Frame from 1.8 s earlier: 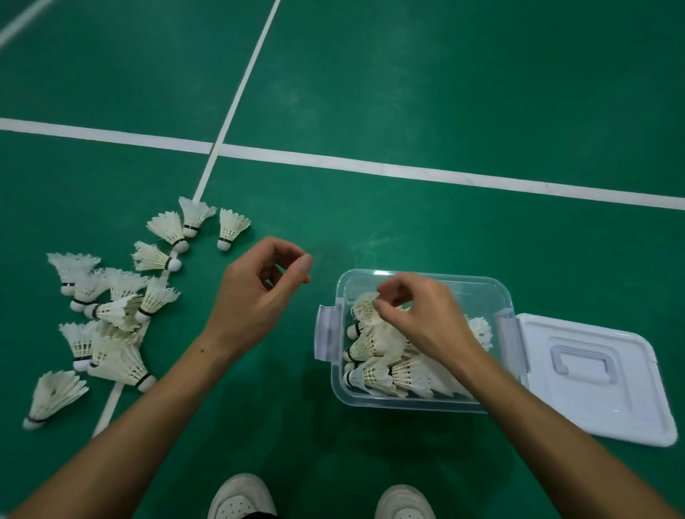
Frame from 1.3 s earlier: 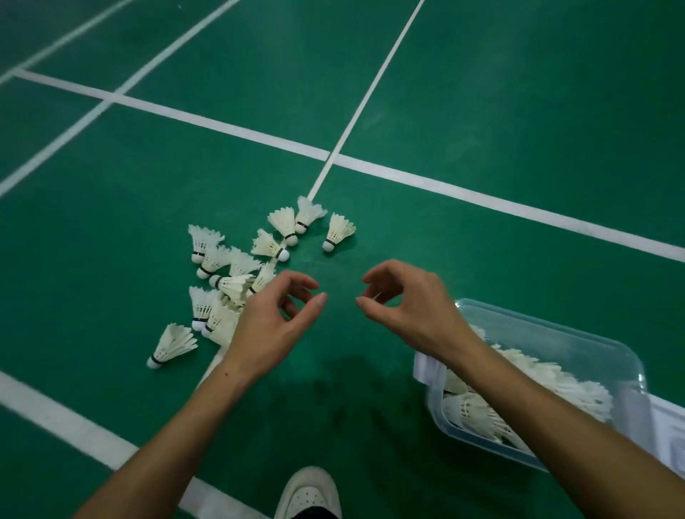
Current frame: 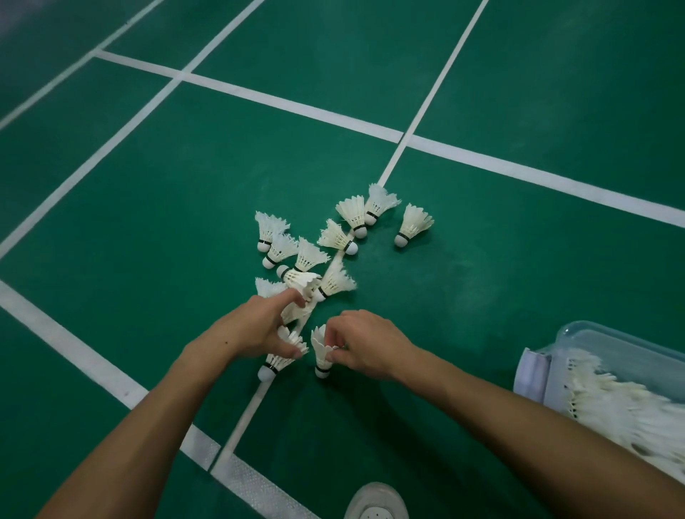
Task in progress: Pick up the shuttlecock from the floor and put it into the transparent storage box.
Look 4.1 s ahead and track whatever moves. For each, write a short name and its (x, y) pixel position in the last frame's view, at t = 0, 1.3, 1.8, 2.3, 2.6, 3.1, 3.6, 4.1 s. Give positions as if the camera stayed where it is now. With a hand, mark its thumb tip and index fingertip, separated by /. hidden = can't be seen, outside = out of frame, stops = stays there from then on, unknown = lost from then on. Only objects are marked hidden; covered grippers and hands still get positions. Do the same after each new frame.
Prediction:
white feather shuttlecock: (323, 351) (661, 375) (595, 368) outside outside outside hidden hidden
white feather shuttlecock: (283, 355) (625, 381) (602, 391) (617, 397) (628, 390) (652, 375) (649, 375) (664, 382)
white feather shuttlecock: (298, 300) (581, 299) (566, 315) (615, 334) (637, 331) (665, 378) (609, 369) (639, 385)
left hand: (305, 358)/(309, 304) (631, 382)/(595, 333) (608, 397)/(582, 346) (643, 413)/(616, 356) (664, 411)/(642, 353) (663, 394)/(658, 302) (654, 407)/(662, 322) (669, 417)/outside
right hand: (326, 351)/(328, 342) (672, 391)/(666, 390) (589, 368)/(595, 386) (684, 387)/outside (664, 377)/(671, 358) outside (638, 397)/(629, 396) outside/(677, 383)

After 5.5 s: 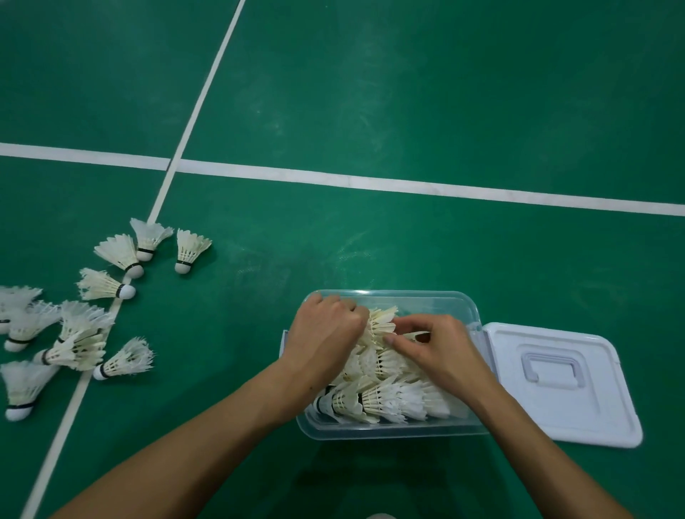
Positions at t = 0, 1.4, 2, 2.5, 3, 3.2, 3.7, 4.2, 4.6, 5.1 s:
white feather shuttlecock: (125, 361) (79, 368) (100, 354) (220, 298) (429, 323) (420, 329) (402, 327) hidden hidden hidden
white feather shuttlecock: (73, 352) (73, 352) (84, 353) (176, 292) (326, 284) (325, 289) (340, 307) (391, 303) (457, 315) (408, 321)
white feather shuttlecock: (24, 388) (24, 388) (59, 369) (146, 322) (287, 304) (290, 307) (310, 320) (340, 324) (363, 327) (369, 334)
left hand: (352, 333)/(353, 333) (39, 390)/(21, 331) (84, 365)/(64, 351) (173, 317)/(155, 299) (324, 309)/(307, 284) (321, 315)/(304, 287) (332, 329)/(323, 300) (393, 323)/(379, 297) (389, 333)/(380, 293) (393, 348)/(389, 303)
right hand: (384, 337)/(387, 326) (81, 377)/(88, 330) (125, 359)/(106, 329) (265, 308)/(262, 255) (438, 335)/(444, 296) (420, 342)/(421, 303) (401, 341)/(411, 300) (397, 323)/(405, 302) (467, 327)/(473, 313) (421, 329)/(422, 319)

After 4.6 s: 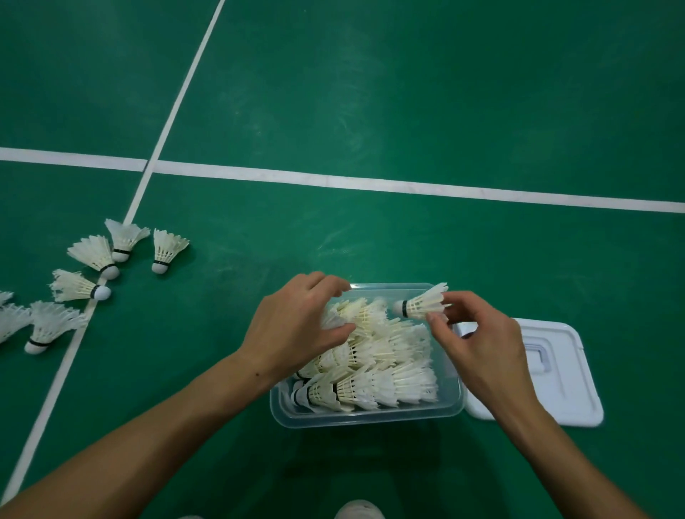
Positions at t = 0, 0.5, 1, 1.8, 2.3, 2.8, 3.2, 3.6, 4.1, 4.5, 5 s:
white feather shuttlecock: (423, 304) (380, 313) hidden hidden hidden hidden hidden hidden hidden hidden hidden
white feather shuttlecock: (333, 318) (339, 324) (373, 313) (437, 317) (412, 311) (396, 315) (403, 315) hidden hidden hidden hidden
white feather shuttlecock: (95, 256) (95, 256) (95, 256) (95, 256) (95, 256) (95, 256) (95, 256) (95, 256) (95, 256) (95, 256) (118, 259)
left hand: (358, 323)/(350, 285) (362, 337)/(358, 294) (384, 337)/(387, 266) (407, 353)/(397, 289) (391, 334)/(388, 296) (386, 332)/(383, 298) (378, 322)/(363, 289) (231, 278)/(207, 239) (69, 297)/(39, 268) (109, 247)/(90, 201) (136, 239)/(122, 233)
right hand: (432, 314)/(437, 302) (391, 319)/(393, 310) (387, 325)/(387, 308) (457, 316)/(457, 310) (422, 308)/(424, 304) (403, 319)/(411, 293) (415, 306)/(430, 286) (264, 288)/(282, 249) (141, 272)/(154, 242) (153, 242)/(154, 208) (176, 245)/(169, 216)

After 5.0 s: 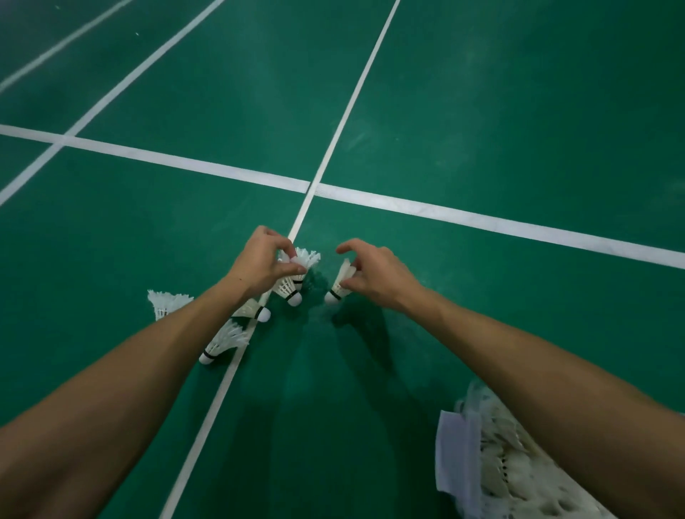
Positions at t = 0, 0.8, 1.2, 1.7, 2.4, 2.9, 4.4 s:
white feather shuttlecock: (341, 281) (569, 490) (503, 449) (522, 471) (522, 471) hidden hidden
white feather shuttlecock: (304, 264) (501, 375) (495, 381) (506, 398) (578, 454) (510, 442) hidden
white feather shuttlecock: (286, 286) (491, 448) (479, 444) (478, 451) (525, 426) (520, 430) (552, 475)
left hand: (306, 270)/(295, 261) (517, 416)/(486, 386) (504, 420)/(482, 402) (514, 440)/(495, 425) (551, 424)/(554, 361) (548, 426)/(537, 381) (519, 501)/(522, 415)
right hand: (344, 282)/(340, 250) (570, 503)/(584, 464) (483, 457)/(501, 405) (553, 471)/(561, 420) (591, 499)/(597, 478) (509, 470)/(503, 459) (566, 508)/(564, 487)

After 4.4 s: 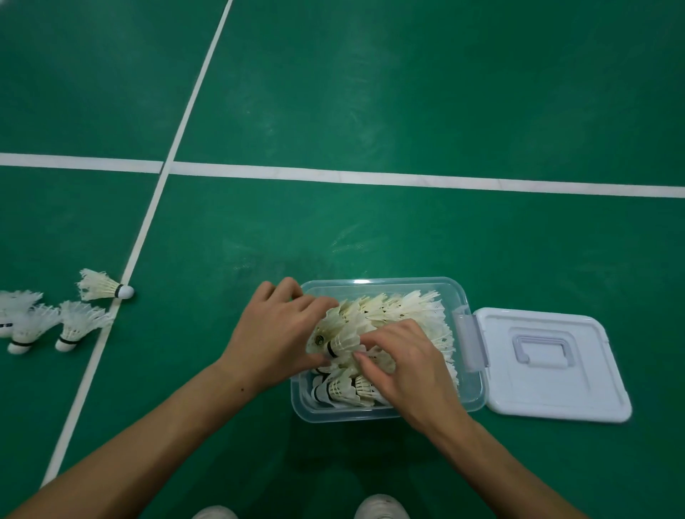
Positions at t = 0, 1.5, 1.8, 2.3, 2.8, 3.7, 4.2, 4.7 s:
cream feather shuttlecock: (104, 287) (104, 287) (104, 287) (104, 287) (118, 292) (260, 280) (381, 331) (351, 332)
white feather shuttlecock: (79, 324) (79, 324) (79, 324) (79, 324) (85, 318) (219, 285) (313, 303) (318, 300)
white feather shuttlecock: (31, 327) (31, 327) (31, 327) (31, 327) (57, 321) (187, 309) (282, 314) (288, 316)
left hand: (332, 365)/(331, 306) (255, 321)/(237, 265) (111, 337)/(84, 289) (59, 344)/(28, 298) (83, 336)/(82, 301) (211, 322)/(194, 300) (315, 332)/(298, 312) (315, 331)/(300, 315)
right hand: (356, 356)/(359, 345) (278, 307)/(291, 263) (153, 314)/(165, 267) (86, 304)/(85, 270) (108, 294)/(87, 272) (265, 289)/(264, 248) (390, 342)/(395, 309) (351, 345)/(361, 316)

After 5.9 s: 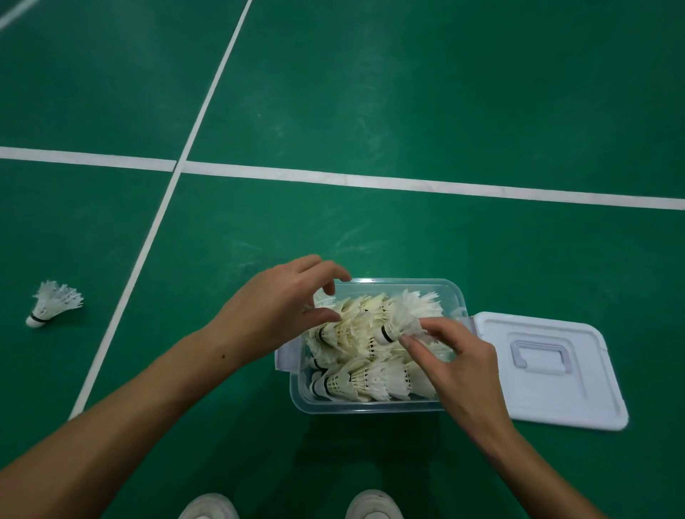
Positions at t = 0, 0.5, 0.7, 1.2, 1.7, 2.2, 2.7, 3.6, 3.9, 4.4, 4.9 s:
white feather shuttlecock: (402, 321) (370, 324) (366, 328) (360, 334) hidden hidden hidden hidden hidden hidden hidden
white feather shuttlecock: (323, 303) (318, 306) (327, 311) (368, 300) (388, 292) (401, 338) (398, 338) hidden hidden hidden hidden
white feather shuttlecock: (51, 304) (51, 304) (51, 304) (51, 304) (51, 304) (51, 304) (51, 304) (51, 304) (51, 304) (130, 269) (338, 260)
left hand: (339, 319)/(347, 281) (334, 323)/(336, 289) (345, 332)/(350, 293) (382, 323)/(392, 268) (387, 304)/(387, 250) (370, 349)/(373, 307) (384, 351)/(385, 314) (161, 299)/(135, 258) (75, 315)/(36, 289) (120, 286)/(106, 260) (330, 283)/(330, 244)
right hand: (404, 342)/(412, 330) (364, 340)/(365, 347) (364, 344)/(368, 333) (378, 335)/(382, 300) (402, 321)/(403, 314) (417, 361)/(422, 350) (406, 359)/(412, 360) (216, 276)/(231, 251) (147, 285)/(158, 257) (166, 281)/(175, 254) (342, 278)/(347, 265)

